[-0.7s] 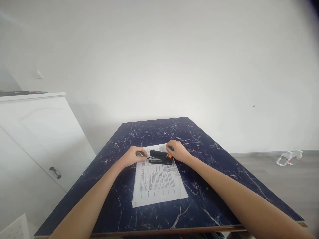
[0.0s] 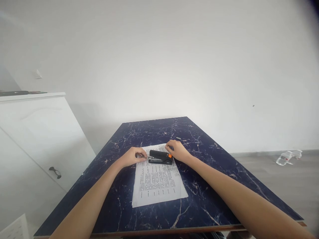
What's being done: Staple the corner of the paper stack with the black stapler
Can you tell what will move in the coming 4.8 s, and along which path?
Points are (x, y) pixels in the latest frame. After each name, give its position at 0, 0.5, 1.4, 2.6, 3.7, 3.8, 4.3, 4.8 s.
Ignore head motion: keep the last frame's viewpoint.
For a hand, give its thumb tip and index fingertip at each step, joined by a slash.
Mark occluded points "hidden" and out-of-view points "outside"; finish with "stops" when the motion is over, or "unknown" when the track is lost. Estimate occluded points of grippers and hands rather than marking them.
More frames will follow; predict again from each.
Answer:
black stapler with orange button: (161, 157) (160, 157) (156, 156) (158, 156) (188, 151) (188, 151) (182, 154) (170, 158)
stack of printed paper: (158, 174) (158, 174) (158, 174) (158, 174) (157, 173) (157, 172) (148, 160) (147, 159)
left hand: (146, 159)/(147, 159) (143, 157)/(147, 155) (148, 154)/(150, 151) (150, 155)/(154, 147) (143, 156)/(139, 154) (142, 155)/(140, 154) (136, 143)/(136, 141) (136, 141)/(134, 140)
right hand: (166, 147)/(166, 150) (158, 161)/(156, 155) (155, 157)/(153, 152) (156, 157)/(155, 153) (182, 155)/(185, 151) (183, 156)/(185, 152) (178, 159)/(183, 156) (161, 166)/(168, 162)

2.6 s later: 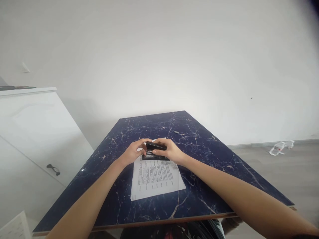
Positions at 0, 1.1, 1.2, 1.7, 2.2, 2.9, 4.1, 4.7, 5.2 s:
black stapler with orange button: (156, 151) (186, 145) (186, 145) (180, 147) (168, 152) (167, 152) (187, 146) (163, 158) (199, 166)
stack of printed paper: (156, 169) (155, 167) (155, 166) (146, 155) (145, 154) (146, 155) (151, 158) (157, 161) (187, 164)
left hand: (148, 150)/(152, 142) (141, 151)/(137, 149) (140, 150)/(138, 149) (134, 138)/(133, 136) (133, 137)/(132, 135) (133, 139)/(133, 138) (137, 147)/(133, 142) (139, 146)/(133, 140) (136, 142)/(132, 140)
right hand: (153, 152)/(152, 148) (180, 149)/(183, 145) (180, 149)/(183, 145) (176, 152)/(181, 150) (159, 160)/(166, 156) (159, 146)/(167, 153) (178, 149)/(182, 145) (157, 160)/(163, 158) (182, 153)/(190, 155)

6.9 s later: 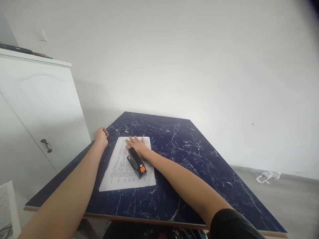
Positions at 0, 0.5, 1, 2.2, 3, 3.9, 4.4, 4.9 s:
black stapler with orange button: (137, 163) (165, 172) (165, 171) (163, 151) (163, 151) (163, 147) (160, 151) (165, 147)
stack of printed paper: (130, 163) (158, 169) (164, 170) stops
left hand: (106, 128)/(105, 129) (138, 134)/(139, 137) (146, 145)/(148, 143) (150, 152)/(150, 149) (151, 156)/(152, 151) (153, 147)/(153, 143) (153, 145)/(152, 145) (147, 135)/(149, 137)
right hand: (126, 146)/(125, 140) (152, 150)/(150, 144) (160, 179)/(164, 167) (176, 149)/(170, 148) (175, 150)/(169, 148) (168, 150)/(163, 147) (165, 155)/(156, 154) (165, 151)/(165, 146)

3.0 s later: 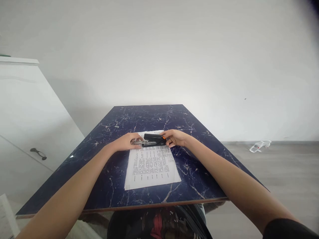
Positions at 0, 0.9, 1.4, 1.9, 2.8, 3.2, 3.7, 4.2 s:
left hand: (142, 147)/(143, 142) (142, 139)/(142, 134) (141, 136)/(141, 137) (134, 128)/(137, 130) (142, 135)/(144, 134) (144, 144)/(144, 138) (149, 155)/(149, 147) (116, 126)/(116, 126)
right hand: (165, 138)/(159, 136) (157, 138)/(151, 137) (153, 145)/(145, 145) (155, 140)/(155, 135) (157, 141)/(156, 137) (156, 141)/(156, 137) (149, 147)/(144, 145) (174, 128)/(173, 127)

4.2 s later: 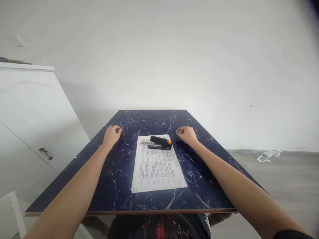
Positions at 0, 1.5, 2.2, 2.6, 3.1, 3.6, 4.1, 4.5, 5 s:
left hand: (122, 129)/(122, 129) (146, 141)/(149, 137) (147, 141)/(149, 140) (148, 144)/(150, 142) (147, 144)/(150, 142) (147, 145)/(148, 142) (147, 145)/(148, 142) (147, 145)/(148, 142) (141, 144)/(143, 141)
right hand: (178, 133)/(177, 132) (163, 136)/(161, 138) (163, 136)/(164, 142) (163, 136)/(164, 142) (163, 136)/(165, 142) (163, 136)/(165, 143) (163, 136)/(165, 143) (163, 136)/(166, 143) (160, 140)/(161, 141)

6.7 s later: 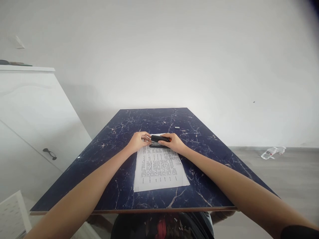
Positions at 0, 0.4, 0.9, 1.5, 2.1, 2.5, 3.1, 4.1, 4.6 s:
black stapler with orange button: (160, 141) (159, 141) (172, 138) (176, 140) (175, 143) (170, 145) (168, 145) (172, 146) (181, 143)
stack of printed paper: (159, 161) (159, 161) (157, 161) (142, 153) (145, 147) (146, 146) (146, 145) (146, 146) (146, 149)
left hand: (152, 144)/(151, 139) (151, 141)/(151, 138) (143, 140)/(141, 138) (138, 133)/(138, 132) (138, 130)/(138, 125) (138, 130)/(138, 125) (139, 131)/(139, 125) (139, 131)/(141, 126) (139, 136)/(141, 130)
right hand: (159, 142)/(158, 140) (157, 145)/(157, 137) (170, 139)/(166, 133) (175, 143)/(172, 140) (169, 147)/(171, 145) (161, 139)/(170, 147) (162, 139)/(170, 146) (160, 143)/(166, 148) (175, 144)/(181, 142)

